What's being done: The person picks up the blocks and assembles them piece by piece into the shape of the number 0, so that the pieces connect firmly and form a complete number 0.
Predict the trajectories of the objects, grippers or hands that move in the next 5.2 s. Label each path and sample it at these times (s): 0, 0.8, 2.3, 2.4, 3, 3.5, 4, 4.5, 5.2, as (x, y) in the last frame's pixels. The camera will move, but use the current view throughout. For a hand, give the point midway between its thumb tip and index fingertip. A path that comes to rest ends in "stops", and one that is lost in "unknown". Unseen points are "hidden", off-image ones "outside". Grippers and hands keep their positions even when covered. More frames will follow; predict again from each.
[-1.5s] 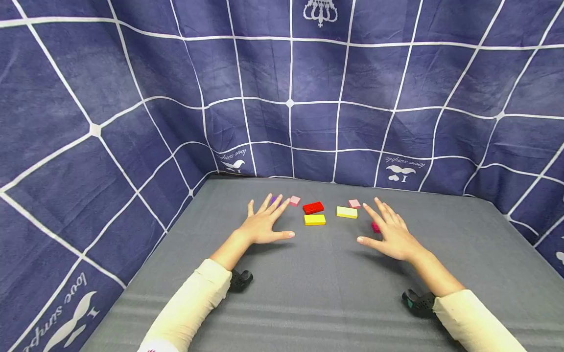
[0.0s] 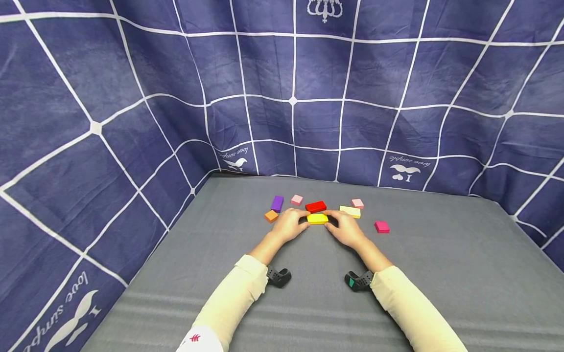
bright yellow rectangular block: (317, 219) (318, 224) (319, 258) stops
left hand: (308, 221) (307, 226) (308, 261) stops
right hand: (323, 220) (324, 228) (327, 263) (327, 264) (327, 264) (333, 257) (365, 234) (379, 227) (383, 228)

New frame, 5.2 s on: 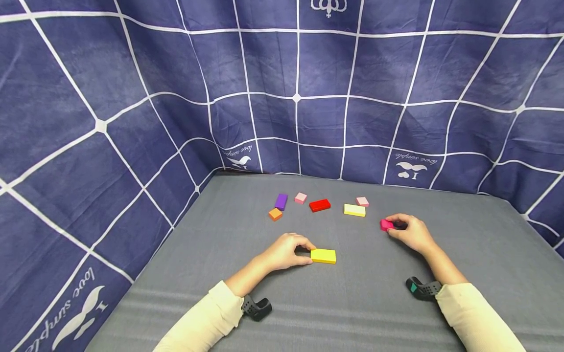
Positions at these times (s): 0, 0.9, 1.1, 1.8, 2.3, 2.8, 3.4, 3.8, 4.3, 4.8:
magenta square block: (387, 225) (385, 226) (380, 227) (362, 236) (351, 243) (345, 247) (342, 248) stops
right hand: (388, 227) (387, 227) (383, 229) (364, 239) (352, 247) (344, 252) (342, 253) (342, 254) (338, 249) (331, 257)

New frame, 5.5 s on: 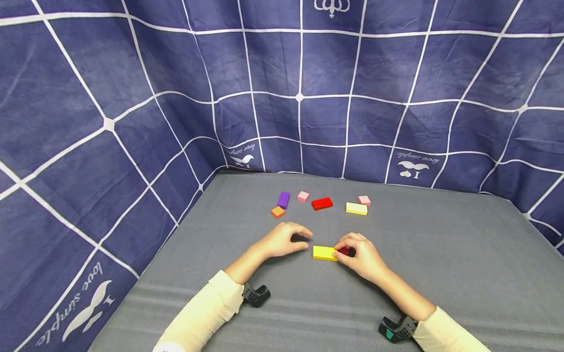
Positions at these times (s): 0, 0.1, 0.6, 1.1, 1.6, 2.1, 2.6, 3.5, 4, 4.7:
orange square block: (278, 211) (278, 211) (278, 211) (278, 212) (283, 214) (296, 225) (302, 238) (306, 244) stops
left hand: (306, 243) (298, 232) (274, 212) (275, 214) (278, 217) (293, 228) (299, 242) (303, 249) (304, 248) (315, 252)

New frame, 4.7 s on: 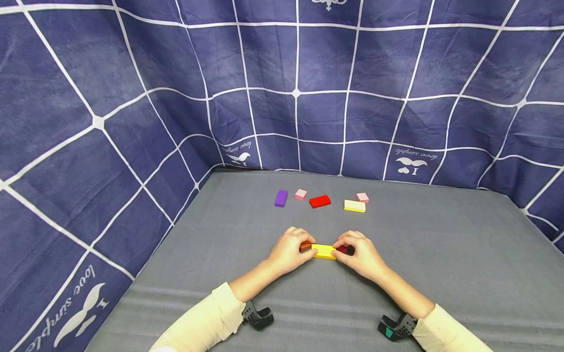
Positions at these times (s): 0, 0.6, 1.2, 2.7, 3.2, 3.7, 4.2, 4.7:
pale yellow rectangular block: (354, 205) (354, 205) (354, 205) (352, 206) (351, 204) (352, 205) (349, 214) (346, 224)
right hand: (331, 254) (332, 254) (341, 233) (355, 203) (351, 203) (351, 206) (349, 217) (344, 227)

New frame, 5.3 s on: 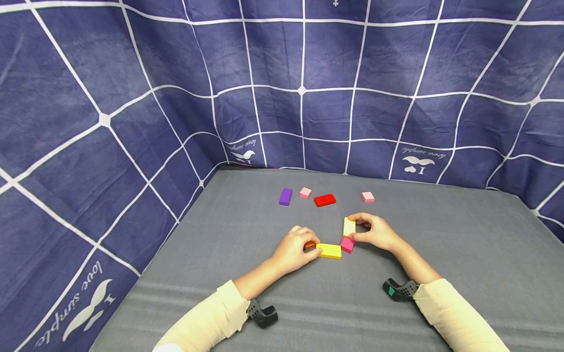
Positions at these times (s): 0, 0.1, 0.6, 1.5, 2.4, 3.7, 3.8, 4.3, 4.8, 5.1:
purple rectangular block: (285, 197) (285, 197) (285, 197) (285, 197) (285, 197) (286, 197) (286, 197) (288, 200) (292, 206) (298, 212)
left hand: (318, 251) (318, 251) (318, 251) (318, 251) (317, 248) (282, 198) (282, 198) (285, 201) (290, 208) (296, 214)

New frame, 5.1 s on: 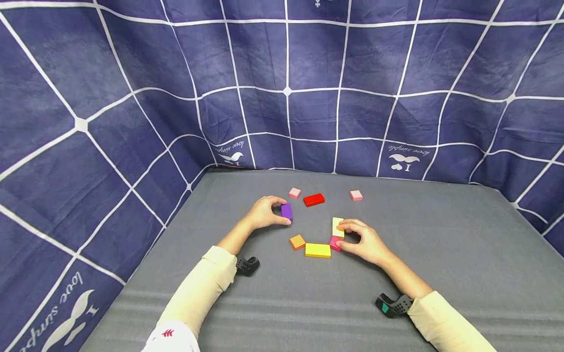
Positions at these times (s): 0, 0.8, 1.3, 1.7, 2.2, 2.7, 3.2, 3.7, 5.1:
purple rectangular block: (286, 212) (294, 222) stops
left hand: (285, 215) (292, 225) (291, 221) unknown
right hand: (336, 239) (337, 239) (337, 239) (337, 239) (336, 239) (337, 239) (337, 239) (348, 218) (355, 195)

